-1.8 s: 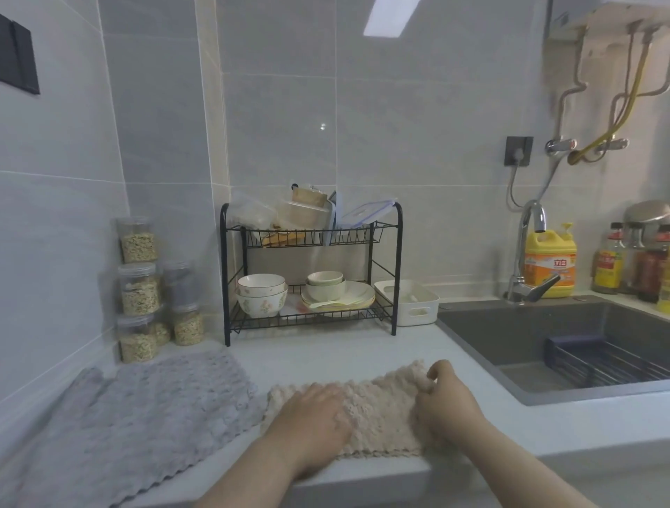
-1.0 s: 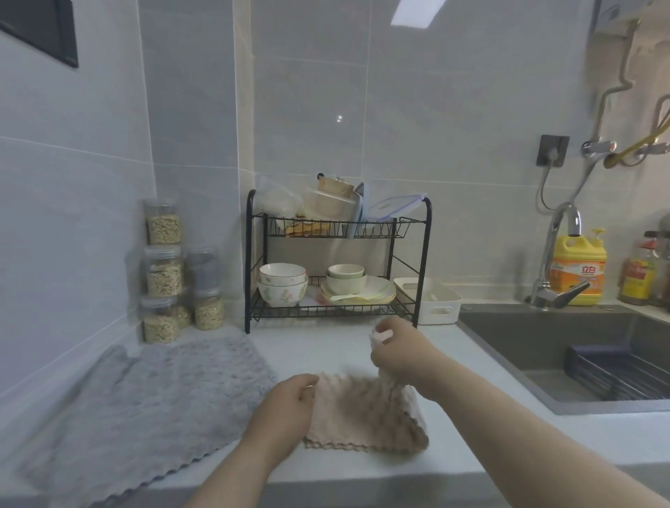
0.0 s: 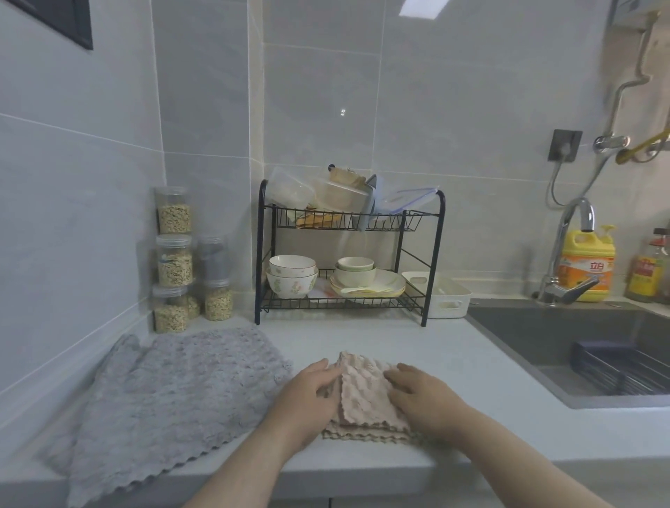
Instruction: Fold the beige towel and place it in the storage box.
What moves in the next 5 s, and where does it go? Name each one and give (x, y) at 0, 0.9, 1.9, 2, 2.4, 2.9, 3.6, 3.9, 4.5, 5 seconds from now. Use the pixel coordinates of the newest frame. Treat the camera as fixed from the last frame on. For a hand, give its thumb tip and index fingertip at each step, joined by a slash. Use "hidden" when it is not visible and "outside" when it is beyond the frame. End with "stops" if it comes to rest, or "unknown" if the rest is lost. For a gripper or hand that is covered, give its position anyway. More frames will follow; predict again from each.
beige textured towel: (364, 400) (382, 403) (395, 378) (396, 378) (391, 372) (389, 369) (391, 385) (390, 380) stops
left hand: (337, 390)/(349, 361) (383, 373)/(386, 369) (369, 373)/(371, 365) (369, 375)/(375, 368) (361, 371)/(366, 354) (363, 378)/(365, 353) (350, 345)/(365, 362) (373, 391)/(360, 343) (361, 391)/(355, 370) (367, 391)/(361, 363)
right hand: (391, 387)/(383, 376) (405, 371)/(409, 362) (417, 380)/(412, 366) (420, 375)/(414, 365) (424, 383)/(414, 369) (423, 383)/(412, 357) (427, 371)/(418, 375) (418, 386)/(420, 346) (416, 395)/(410, 361) (414, 392)/(414, 363)

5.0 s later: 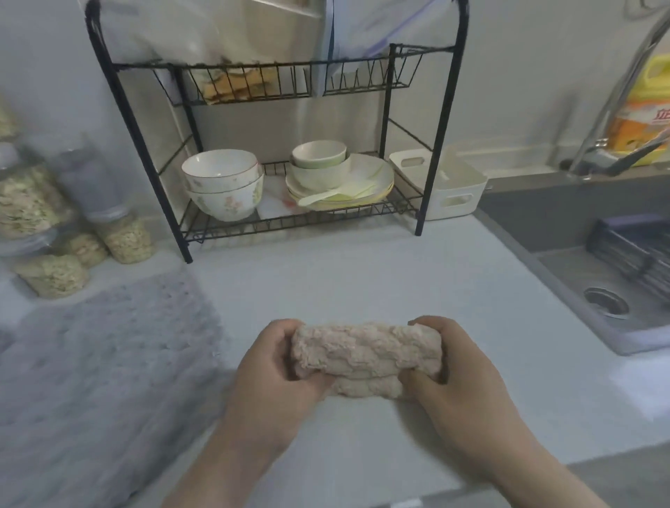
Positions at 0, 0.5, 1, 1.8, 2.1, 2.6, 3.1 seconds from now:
beige textured towel: (365, 357) (364, 362) outside hidden hidden hidden hidden
left hand: (334, 376)/(323, 340) (339, 356)/(331, 334) unknown
right hand: (404, 372)/(404, 338) (409, 357)/(406, 335) unknown

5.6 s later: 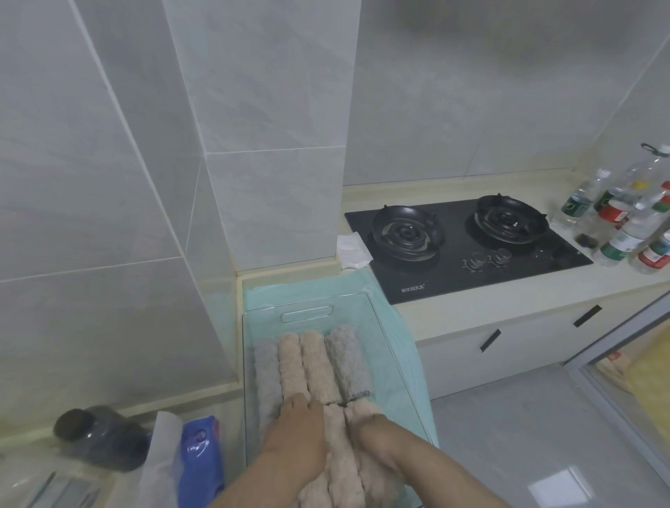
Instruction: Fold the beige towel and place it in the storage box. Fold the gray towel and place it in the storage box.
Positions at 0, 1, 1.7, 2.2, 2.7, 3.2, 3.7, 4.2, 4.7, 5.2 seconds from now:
beige textured towel: (375, 456) (468, 493) hidden hidden hidden hidden hidden hidden hidden hidden
left hand: (329, 434)/(316, 404) (339, 320)/(362, 304) unknown
right hand: (352, 432)/(352, 432) (429, 292)/(405, 278) unknown

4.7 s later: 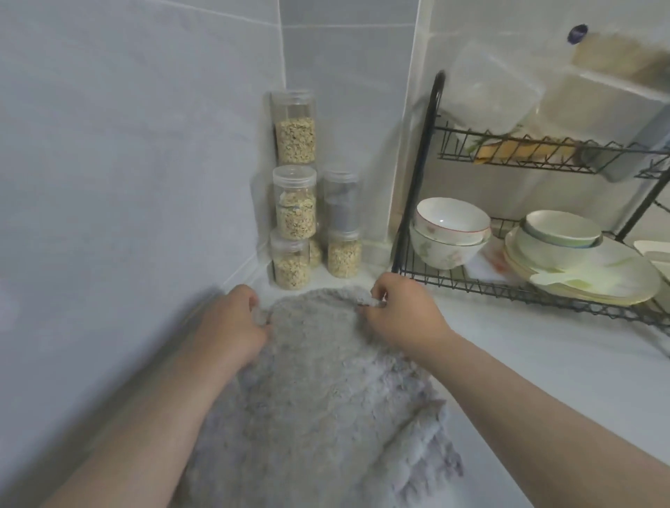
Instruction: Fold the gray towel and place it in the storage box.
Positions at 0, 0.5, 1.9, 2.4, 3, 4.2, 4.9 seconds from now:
gray textured towel: (319, 403) (339, 410) outside (557, 476) (565, 445) outside outside
left hand: (272, 320)/(261, 305) (222, 262)/(263, 247) outside/(536, 450) (493, 356)/(489, 342) (461, 330)/(483, 325) outside outside/(542, 458)
right hand: (368, 305)/(375, 303) (495, 297)/(539, 326) outside/(666, 484) outside outside outside outside

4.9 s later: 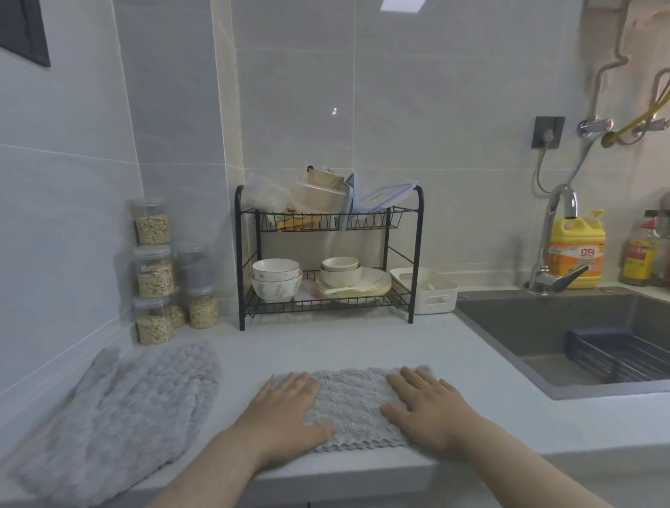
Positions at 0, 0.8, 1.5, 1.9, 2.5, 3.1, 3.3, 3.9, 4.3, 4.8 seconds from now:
gray textured towel: (353, 408) (375, 404) (321, 415) (303, 426) (311, 411) (338, 414) (339, 380) (350, 378) (350, 373) (349, 387)
left hand: (334, 420)/(320, 372) (373, 417)/(360, 370) (268, 400)/(257, 418) (264, 400)/(257, 412) (282, 400)/(298, 376) (334, 383)/(336, 376) (326, 372)/(328, 359) (323, 383)/(325, 361) (317, 382)/(322, 356) (314, 358)/(315, 365)
right hand: (383, 402)/(388, 369) (437, 379)/(427, 341) (306, 362)/(306, 330) (286, 387)/(290, 370) (326, 399)/(338, 368) (356, 396)/(349, 371) (352, 384)/(356, 376) (377, 383)/(368, 360) (381, 389)/(366, 359) (387, 354)/(377, 371)

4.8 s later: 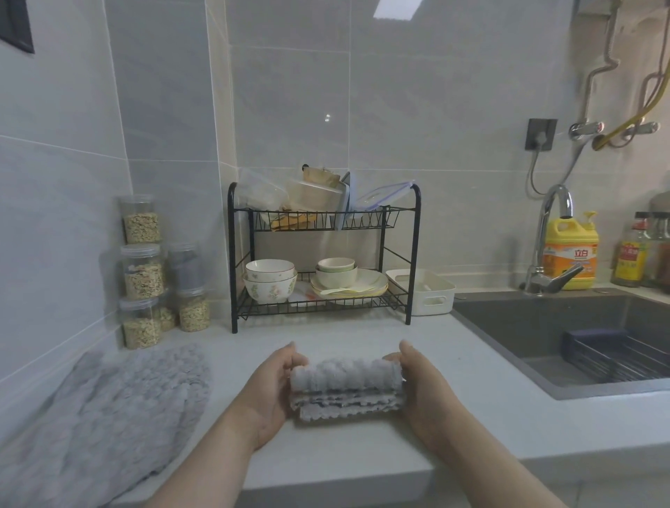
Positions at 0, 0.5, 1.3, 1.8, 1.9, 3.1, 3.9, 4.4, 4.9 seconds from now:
gray textured towel: (348, 388) (347, 386) (347, 370) (348, 379) (347, 379) (572, 93) hidden outside hidden
left hand: (311, 358)/(312, 365) (325, 407)/(323, 368) (319, 381)/(317, 367) (315, 393)/(318, 367) (323, 399)/(319, 369) (530, 57)/(528, 96) outside outside unknown
right hand: (387, 354)/(377, 370) (385, 404)/(371, 363) (378, 375)/(377, 355) (383, 390)/(377, 368) (380, 393)/(375, 370) (641, 125)/(634, 93) unknown

